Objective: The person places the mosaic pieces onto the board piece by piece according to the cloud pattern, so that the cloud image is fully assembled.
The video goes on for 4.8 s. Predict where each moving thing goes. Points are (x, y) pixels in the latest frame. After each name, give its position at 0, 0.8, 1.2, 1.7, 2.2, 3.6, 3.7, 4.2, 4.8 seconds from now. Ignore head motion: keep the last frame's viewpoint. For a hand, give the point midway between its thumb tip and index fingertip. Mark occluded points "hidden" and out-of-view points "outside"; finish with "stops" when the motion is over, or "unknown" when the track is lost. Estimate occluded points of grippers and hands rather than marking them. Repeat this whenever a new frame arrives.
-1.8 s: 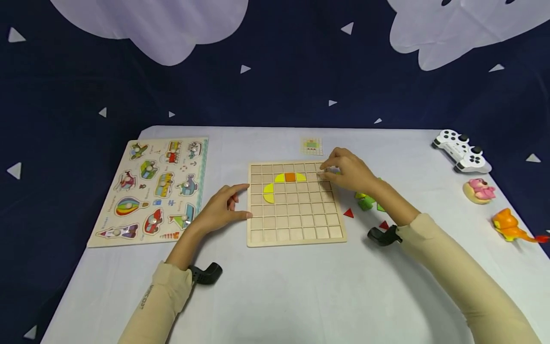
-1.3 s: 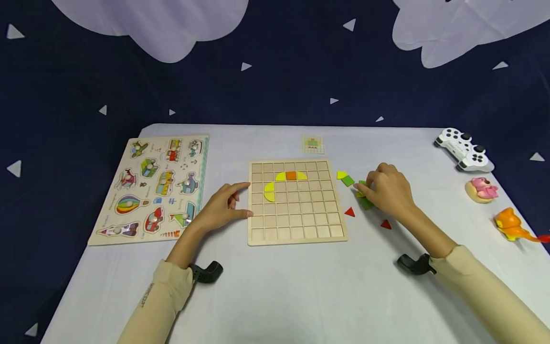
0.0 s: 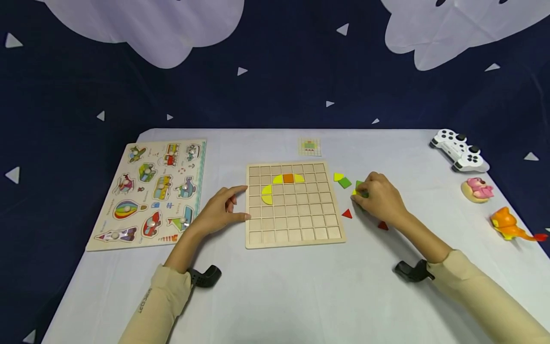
yellow quarter-circle mosaic piece: (354, 193) (337, 189) (322, 188) (310, 186) stops
right hand: (358, 196) (338, 193) (323, 191) (311, 188) (310, 190) (341, 179) (341, 179) (340, 180) (345, 176)

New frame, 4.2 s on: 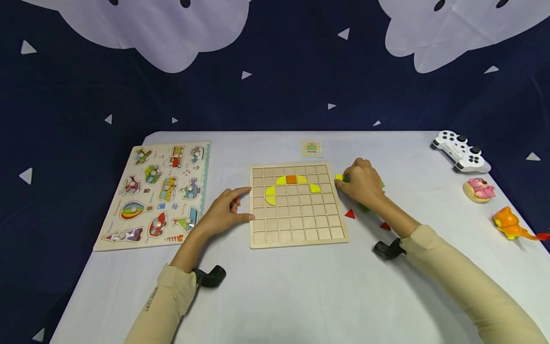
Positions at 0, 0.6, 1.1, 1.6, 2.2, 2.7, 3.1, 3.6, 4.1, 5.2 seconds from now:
yellow quarter-circle mosaic piece: (339, 178) (343, 180) (346, 181) (345, 180) (345, 181) (343, 182) (340, 182) (341, 182) (321, 196) (316, 197)
right hand: (343, 181) (347, 177) (350, 183) (345, 182) (349, 183) (345, 184) (341, 185) (341, 186) (321, 198) (318, 199)

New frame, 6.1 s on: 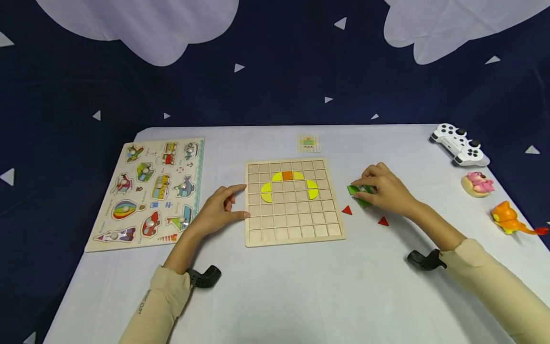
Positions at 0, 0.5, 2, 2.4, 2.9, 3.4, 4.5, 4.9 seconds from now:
green square mosaic piece: (352, 190) (352, 189) (301, 186) (287, 185) (278, 186) stops
right hand: (355, 192) (356, 191) (304, 187) (289, 187) (280, 188) (279, 186) (368, 184) (367, 187)

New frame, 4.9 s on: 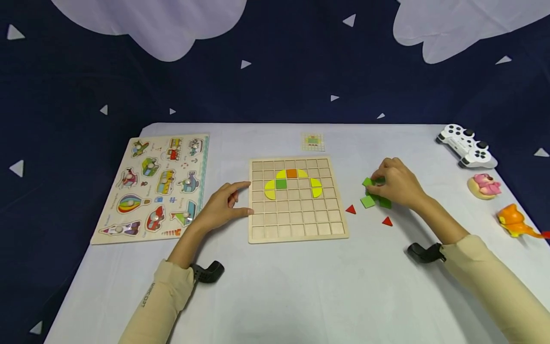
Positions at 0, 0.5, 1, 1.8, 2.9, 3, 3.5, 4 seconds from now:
green square mosaic piece: (368, 183) (342, 183) (314, 184) (291, 184) stops
right hand: (372, 186) (347, 185) (317, 186) (295, 184) (354, 175) (368, 176) (385, 180) (386, 180)

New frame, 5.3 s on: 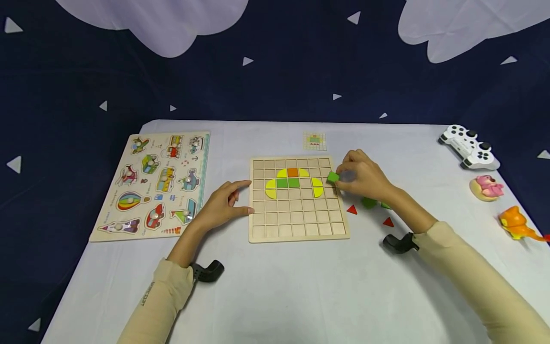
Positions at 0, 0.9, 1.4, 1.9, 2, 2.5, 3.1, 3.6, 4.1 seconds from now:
green square mosaic piece: (333, 178) (309, 182) stops
right hand: (339, 180) (314, 183) (310, 183) (309, 184) (309, 183) (336, 179) (368, 201) (371, 204) (365, 203)

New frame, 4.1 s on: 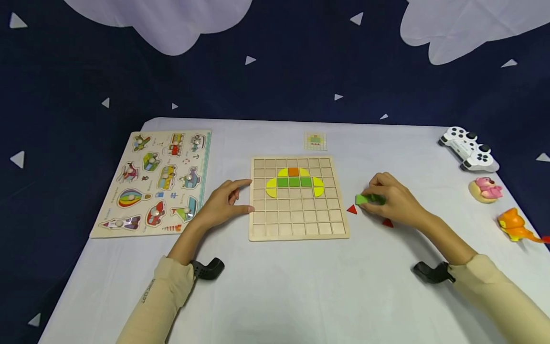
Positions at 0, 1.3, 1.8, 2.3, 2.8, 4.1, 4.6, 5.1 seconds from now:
green square mosaic piece: (361, 200) (308, 192) (288, 193) stops
right hand: (365, 203) (310, 195) (289, 195) (286, 195) (285, 195) (285, 194) (288, 194) (312, 195)

